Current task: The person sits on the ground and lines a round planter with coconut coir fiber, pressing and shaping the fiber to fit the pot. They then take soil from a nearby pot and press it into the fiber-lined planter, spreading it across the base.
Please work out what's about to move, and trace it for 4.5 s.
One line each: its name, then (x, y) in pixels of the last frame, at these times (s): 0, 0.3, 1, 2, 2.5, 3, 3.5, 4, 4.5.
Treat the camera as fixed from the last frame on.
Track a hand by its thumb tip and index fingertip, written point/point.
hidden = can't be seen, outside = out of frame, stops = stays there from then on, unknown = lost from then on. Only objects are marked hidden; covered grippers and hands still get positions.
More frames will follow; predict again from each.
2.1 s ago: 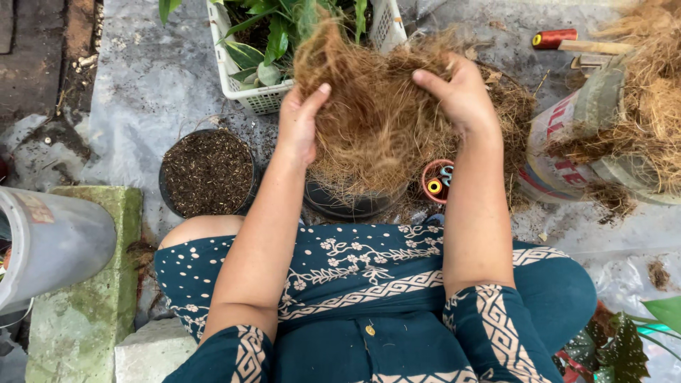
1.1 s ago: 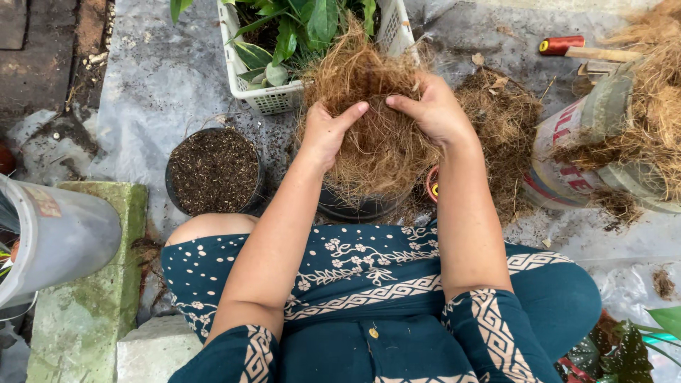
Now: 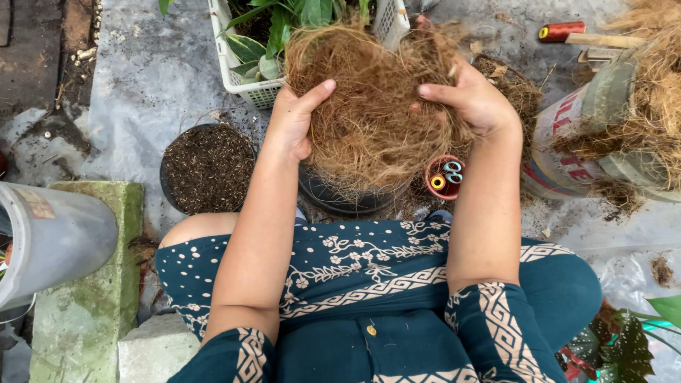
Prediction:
round mat of coconut coir fiber: (370, 109) (370, 118) (367, 121) (364, 118) (370, 113) (367, 115) (366, 115) (361, 120) (359, 117)
left hand: (329, 83)/(327, 68) (330, 86)/(332, 86) (337, 90)/(310, 77) (312, 93)/(300, 78) (311, 87)/(296, 85) (313, 100)/(285, 91) (311, 118)/(298, 113) (303, 121)/(291, 120) (396, 156)/(399, 121)
right hand: (421, 90)/(419, 51) (412, 95)/(406, 68) (384, 74)/(394, 55) (366, 103)/(375, 66) (334, 157)/(339, 99) (353, 165)/(343, 110) (382, 166)/(370, 159) (422, 144)/(409, 120) (413, 140)/(413, 137)

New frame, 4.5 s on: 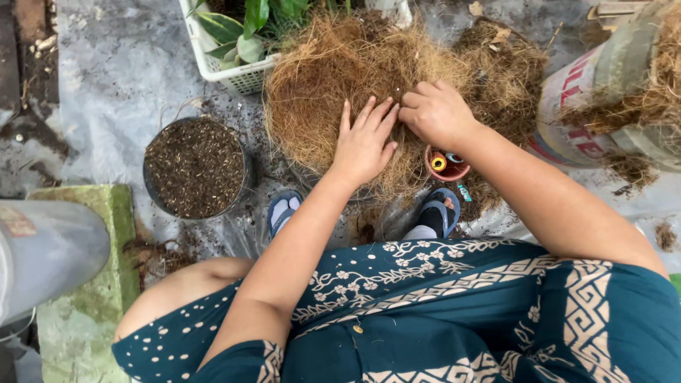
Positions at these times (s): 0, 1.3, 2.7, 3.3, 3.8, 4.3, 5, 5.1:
round mat of coconut coir fiber: (351, 101) (354, 105) (356, 115) (356, 109) (361, 107) (363, 105) (356, 98) (355, 99)
left hand: (393, 141)/(394, 103) (386, 140)/(377, 115) (291, 93)/(263, 78) (290, 92)/(277, 81) (294, 94)/(280, 80) (296, 91)/(282, 80) (293, 115)/(288, 99) (292, 111)/(289, 95)
right hand: (411, 122)/(411, 118) (408, 67)/(422, 45) (344, 56)/(343, 32) (344, 49)/(343, 11) (336, 72)/(341, 62) (325, 131)/(319, 83) (355, 170)/(344, 150) (358, 166)/(348, 154)

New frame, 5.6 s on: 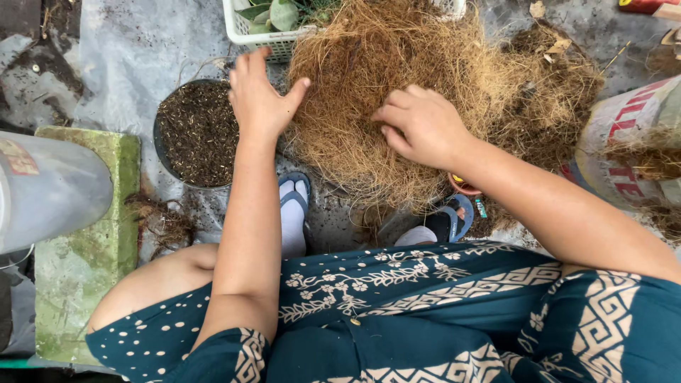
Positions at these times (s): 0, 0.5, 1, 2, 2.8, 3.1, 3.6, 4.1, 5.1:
round mat of coconut coir fiber: (388, 96) (386, 98) (385, 96) (380, 102) (377, 102) (382, 103) (382, 104) (376, 103) (370, 100)
small tuft of pale coir fiber: hidden hidden hidden hidden hidden hidden hidden (466, 81) (507, 95)
left hand: (309, 80)/(277, 56) (343, 102)/(348, 78) (348, 104)/(344, 86) (345, 151)/(354, 134) (293, 54)/(277, 41) (319, 79)/(292, 67) (305, 73)/(281, 58) (423, 138)/(419, 90) (422, 147)/(434, 98)
right hand: (386, 132)/(379, 122) (373, 152)/(367, 145) (377, 162)/(380, 112) (389, 154)/(372, 138) (452, 80)/(461, 47) (446, 100)/(481, 74) (450, 108)/(468, 73) (451, 113)/(454, 96) (508, 116)/(497, 94)

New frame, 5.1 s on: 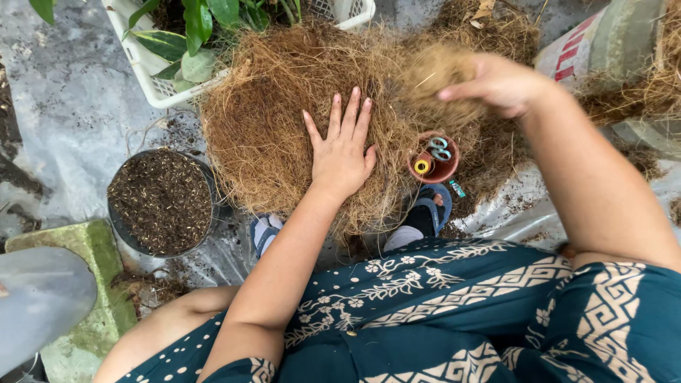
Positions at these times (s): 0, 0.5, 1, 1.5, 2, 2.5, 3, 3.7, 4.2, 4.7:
left hand: (372, 150)/(367, 100) (367, 150)/(361, 102) (354, 142)/(345, 121) (372, 155)/(350, 113) (378, 155)/(352, 106) (376, 154)/(361, 109) (402, 179)/(374, 155) (408, 195)/(393, 149) (410, 213)/(411, 162) (409, 204)/(395, 162)
right hand: (442, 97)/(427, 77) (657, 80)/outside (600, 75)/(652, 37) (377, 120)/(382, 109) (384, 105)/(385, 86) (401, 135)/(400, 127) (385, 99)/(405, 69) (395, 77)/(410, 47) (387, 83)/(376, 63) (343, 98)/(337, 61)

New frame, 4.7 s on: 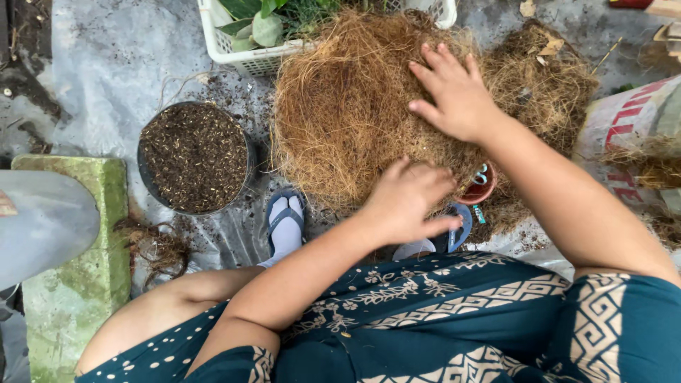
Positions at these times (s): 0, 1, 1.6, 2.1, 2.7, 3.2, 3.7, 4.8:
round mat of coconut coir fiber: (372, 112) (384, 113) (377, 117) (382, 117) (384, 117) (385, 119) (384, 117) (374, 119)
left hand: (451, 224)/(446, 180) (308, 92)/(286, 83) (291, 95)/(265, 93) (317, 165)/(312, 134) (332, 171)/(334, 157) (337, 174)/(353, 162) (347, 140)/(340, 97) (365, 175)/(340, 103)
right hand: (407, 103)/(410, 64) (361, 207)/(343, 161) (374, 180)/(372, 158) (377, 154)/(360, 142) (388, 155)/(366, 143) (380, 164)/(368, 139) (390, 148)/(370, 118) (388, 186)/(371, 133)

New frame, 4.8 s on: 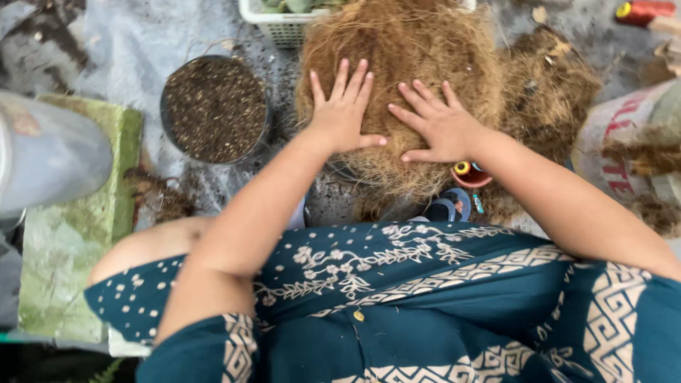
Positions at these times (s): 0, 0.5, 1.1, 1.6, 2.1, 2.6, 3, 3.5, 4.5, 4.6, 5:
round mat of coconut coir fiber: (399, 90) (389, 77) stops
black pot of soil: (215, 109) (215, 109) (231, 108) (252, 111) (257, 112) (260, 118) (254, 114) (252, 117) (217, 112) stops
handful of dark soil: hidden hidden hidden hidden hidden hidden hidden hidden (335, 17) (393, 13) (406, 50)
left hand: (384, 145)/(367, 72) (179, 92)/(167, 62) (189, 118)/(190, 105) (210, 135)/(192, 119) (222, 137)/(199, 116) (222, 143)/(201, 115) (221, 141)/(198, 113) (219, 143)/(194, 112) (180, 126)/(152, 102) (170, 110)/(139, 80) (271, 79)/(278, 51)
right hand: (406, 159)/(394, 105) (297, 70)/(284, 51) (240, 148)/(217, 90) (221, 140)/(215, 80) (205, 128)/(201, 78) (249, 153)/(227, 113) (246, 123)/(218, 97) (252, 153)/(226, 104) (329, 51)/outside (382, 54)/outside (403, 80)/(408, 13)

